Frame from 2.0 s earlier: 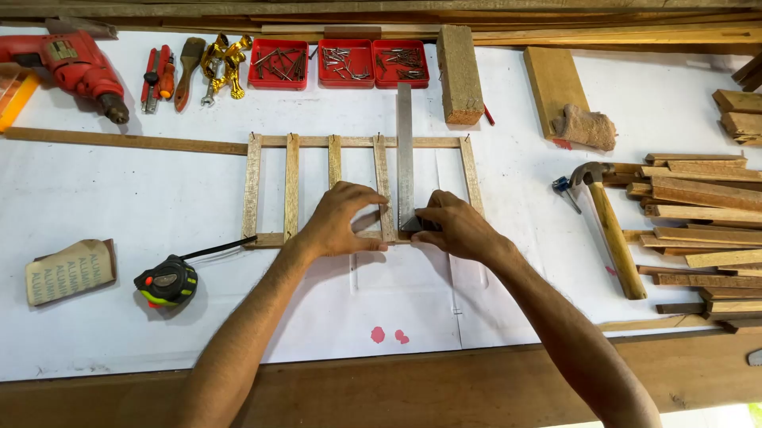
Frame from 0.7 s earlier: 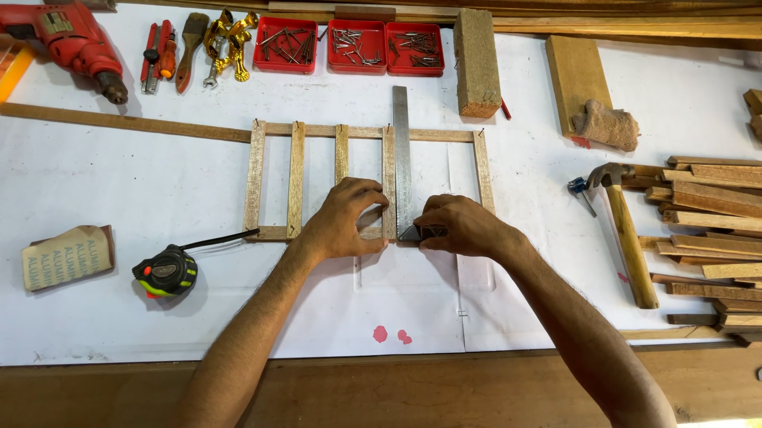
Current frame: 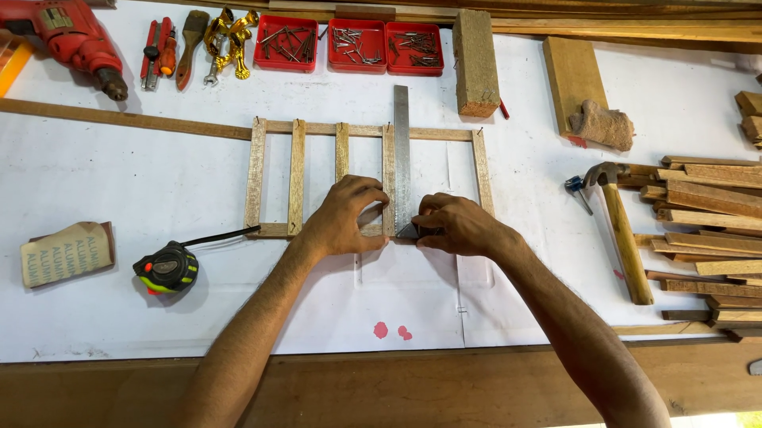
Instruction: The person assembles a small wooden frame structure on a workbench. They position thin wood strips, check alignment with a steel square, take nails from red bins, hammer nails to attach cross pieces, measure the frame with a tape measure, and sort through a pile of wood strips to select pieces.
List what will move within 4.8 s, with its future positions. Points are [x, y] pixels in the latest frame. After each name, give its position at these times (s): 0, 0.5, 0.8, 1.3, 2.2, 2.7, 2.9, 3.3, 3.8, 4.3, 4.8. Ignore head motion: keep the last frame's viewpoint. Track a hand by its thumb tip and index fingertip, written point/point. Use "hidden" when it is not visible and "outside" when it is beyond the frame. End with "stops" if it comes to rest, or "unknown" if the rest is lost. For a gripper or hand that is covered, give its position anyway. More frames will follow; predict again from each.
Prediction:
steel try square: [402, 182] [403, 182] [402, 181] [402, 184] [401, 184] [409, 169] [387, 161] [193, 149] [114, 171] [119, 186] [115, 200]
left hand: [385, 242]/[384, 202] [385, 243]/[385, 200] [385, 243]/[385, 203] [383, 244]/[384, 202] [382, 246]/[383, 201] [381, 253]/[381, 207] [371, 236]/[360, 184] [191, 205]/[156, 166] [136, 210]/[76, 177] [157, 216]/[128, 209] [197, 176]/[169, 157]
right hand: [421, 244]/[414, 226] [421, 247]/[414, 227] [422, 247]/[415, 229] [421, 248]/[416, 229] [420, 249]/[417, 228] [423, 247]/[422, 223] [408, 251]/[402, 224] [259, 240]/[236, 219] [196, 228]/[168, 214] [201, 227]/[175, 218] [252, 185]/[226, 162]

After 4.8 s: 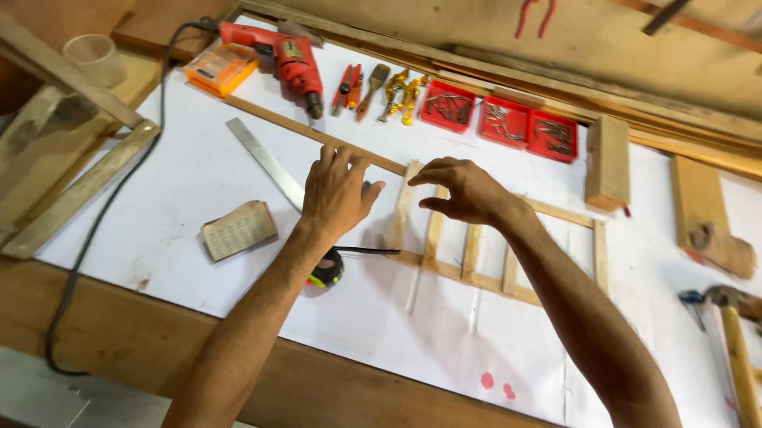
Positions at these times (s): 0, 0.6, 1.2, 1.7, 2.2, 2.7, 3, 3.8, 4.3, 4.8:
small metal nail: hidden hidden hidden hidden hidden hidden hidden [608, 138] [590, 184] [535, 203]
left hand: [382, 186]/[366, 166] [548, 213]/[542, 187] [554, 208]/[546, 189] [562, 175]/[556, 157] [540, 151]/[537, 146] [527, 140]/[527, 140] [540, 142]/[540, 133] [606, 143]/[603, 120] [595, 190]/[599, 156] [540, 211]/[543, 186]
right hand: [423, 205]/[410, 181] [604, 252]/[602, 233] [631, 275]/[627, 258] [630, 226]/[628, 209] [603, 176]/[601, 171] [584, 170]/[582, 166] [581, 167]/[580, 161] [622, 142]/[607, 135] [596, 187]/[581, 188] [545, 208]/[527, 210]

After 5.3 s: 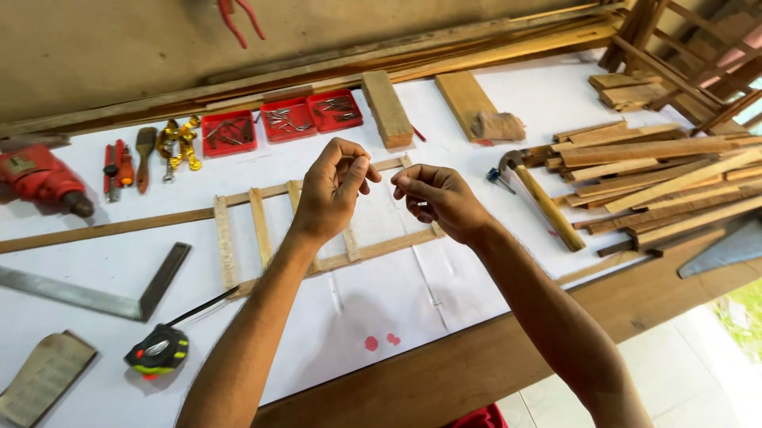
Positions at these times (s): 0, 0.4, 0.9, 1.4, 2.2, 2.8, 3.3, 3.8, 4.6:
claw hammer with wooden handle: [542, 199] [542, 199] [527, 180] [482, 175] [408, 233] [397, 238] stops
small metal nail: [367, 163] [475, 157] [476, 156] [336, 163] [333, 243] [325, 251] [326, 249] [332, 250] [340, 255]
left hand: [367, 161]/[367, 164] [477, 157]/[475, 159] [476, 155]/[479, 156] [336, 160]/[333, 162] [334, 245]/[334, 242] [325, 250]/[324, 248] [325, 249]/[324, 249] [332, 249]/[331, 247] [342, 255]/[336, 255]
right hand: [404, 178]/[396, 184] [515, 173]/[521, 164] [521, 187]/[528, 162] [458, 153]/[452, 154] [374, 224]/[382, 227] [367, 247]/[371, 230] [367, 247]/[371, 230] [367, 247]/[371, 232] [364, 238]/[372, 231]

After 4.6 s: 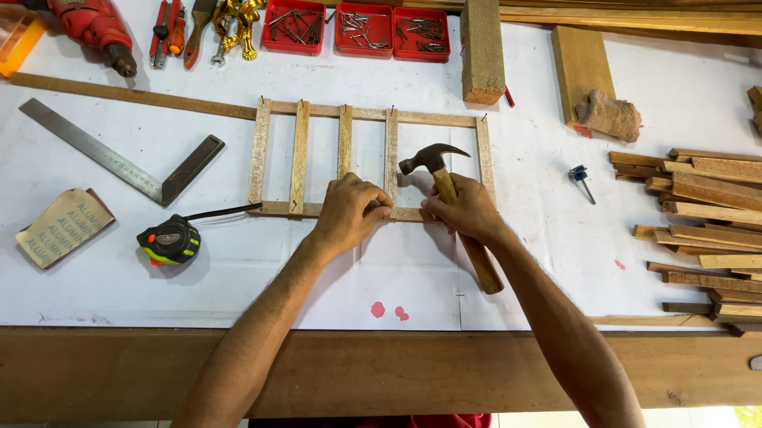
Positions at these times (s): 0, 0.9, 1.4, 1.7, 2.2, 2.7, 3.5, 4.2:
claw hammer with wooden handle: [458, 215] [458, 208] [443, 219] [445, 220] [429, 231] [432, 225] [509, 235] [618, 287]
left hand: [393, 213]/[386, 209] [397, 216]/[387, 214] [397, 217]/[386, 216] [394, 219]/[386, 219] [390, 224]/[383, 214] [393, 221]/[385, 213] [441, 218]/[433, 192] [562, 250]/[572, 226]
right hand: [425, 204]/[435, 198] [442, 211]/[447, 213] [429, 225]/[440, 231] [430, 223]/[435, 224] [418, 239]/[428, 241] [421, 232]/[430, 238] [495, 232]/[499, 229] [603, 267]/[614, 262]

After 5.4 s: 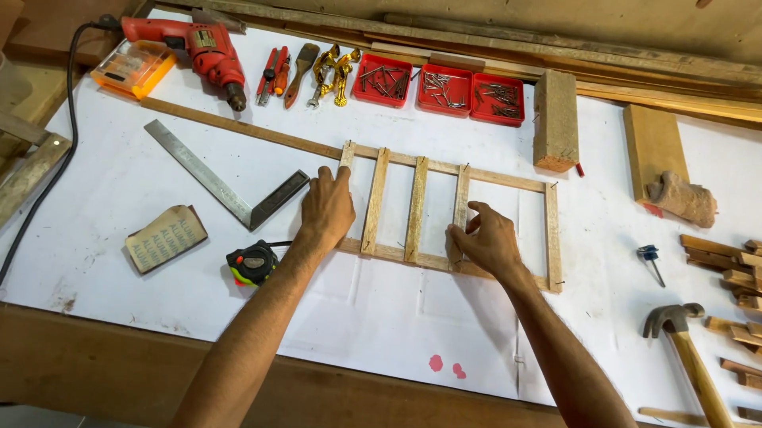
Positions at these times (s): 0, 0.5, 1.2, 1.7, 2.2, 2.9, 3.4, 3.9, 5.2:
ladder-like wooden frame: [441, 214] [433, 202] [421, 197] stops
long thin wood strip: [240, 127] [240, 127] [240, 127] [237, 127] [221, 133] [217, 142] stops
left hand: [346, 199]/[341, 173] [344, 186]/[337, 162] [275, 163]/[259, 135] [262, 173]/[245, 143] [262, 174]/[234, 144] [274, 165]/[248, 134] [412, 187]/[400, 157] [452, 212]/[434, 199] [452, 208]/[438, 183]
right hand: [452, 229]/[473, 206] [447, 218]/[465, 196] [308, 163]/[303, 148] [296, 147]/[290, 147] [288, 156]/[275, 152] [296, 157]/[289, 139] [495, 181]/[496, 170] [530, 228]/[547, 206] [528, 226]/[542, 209]

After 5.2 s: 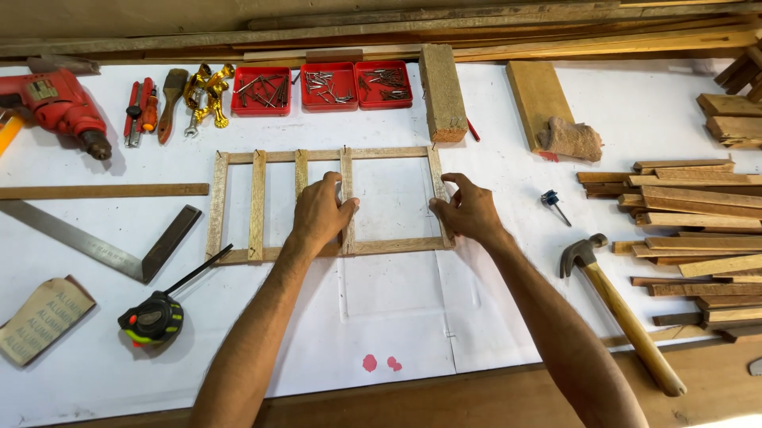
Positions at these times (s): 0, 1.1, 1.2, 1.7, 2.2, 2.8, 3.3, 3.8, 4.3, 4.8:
folded sandpaper: [44, 319] [63, 317] [67, 314] [123, 260] [299, 190] [358, 235] [361, 203] [360, 199] [364, 213] [364, 184]
left hand: [357, 203]/[339, 180] [68, 339]/[34, 313] [75, 335]/[22, 307] [103, 257]/[105, 236] [293, 201]/[295, 177] [350, 256]/[356, 235] [354, 217]/[353, 203] [353, 219]/[358, 200] [360, 234]/[357, 213] [361, 204]/[357, 192]
right hand: [434, 203]/[446, 181] [114, 320]/[107, 286] [117, 316]/[111, 283] [161, 238]/[162, 216] [334, 186]/[330, 176] [364, 255]/[357, 230] [375, 210]/[359, 200] [376, 218]/[362, 195] [388, 230]/[369, 207] [376, 191]/[369, 180]

